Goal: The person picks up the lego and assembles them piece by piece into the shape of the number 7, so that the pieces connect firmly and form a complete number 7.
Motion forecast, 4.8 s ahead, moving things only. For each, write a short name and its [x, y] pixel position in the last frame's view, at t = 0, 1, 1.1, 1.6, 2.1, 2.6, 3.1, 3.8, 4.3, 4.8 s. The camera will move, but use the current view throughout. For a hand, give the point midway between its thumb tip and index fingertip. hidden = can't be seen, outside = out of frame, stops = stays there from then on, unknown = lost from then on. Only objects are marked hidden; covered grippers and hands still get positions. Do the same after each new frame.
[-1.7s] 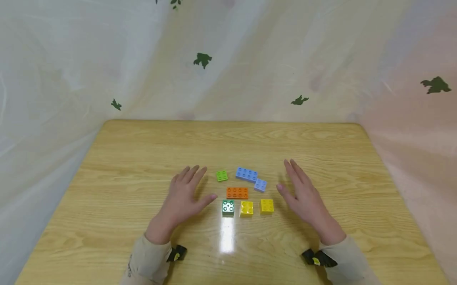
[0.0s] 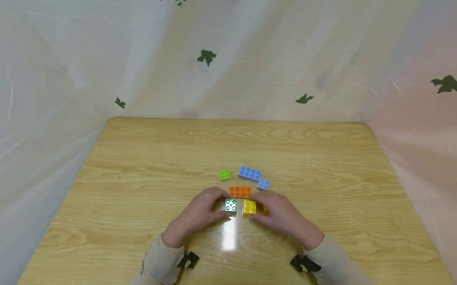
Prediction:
yellow square lego brick: [250, 207] [248, 202] [247, 201] [242, 200] [238, 201] [236, 200] stops
right hand: [250, 208] [248, 204] [246, 203] [242, 202] [238, 203] [235, 202] stops

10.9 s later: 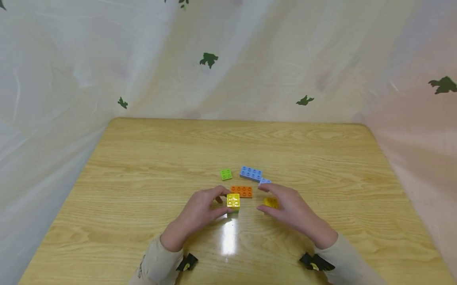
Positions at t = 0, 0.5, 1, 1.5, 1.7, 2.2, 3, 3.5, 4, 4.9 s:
yellow square lego brick: [271, 203] [271, 203] [271, 203] [271, 204] [271, 203] [267, 198] [258, 193] [252, 190] [244, 192] [238, 196]
right hand: [258, 198] [266, 201] [270, 203] [270, 205] [269, 205] [266, 198] [256, 193] [251, 191] [242, 195] [235, 197]

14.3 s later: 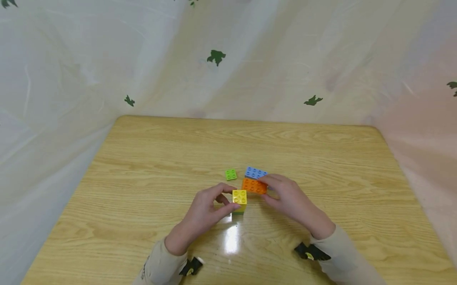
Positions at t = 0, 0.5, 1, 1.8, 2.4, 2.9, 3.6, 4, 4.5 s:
orange long lego brick: [254, 186] [257, 185] [255, 188] [241, 196] [235, 196] stops
right hand: [260, 188] [263, 187] [261, 190] [247, 198] [242, 198] stops

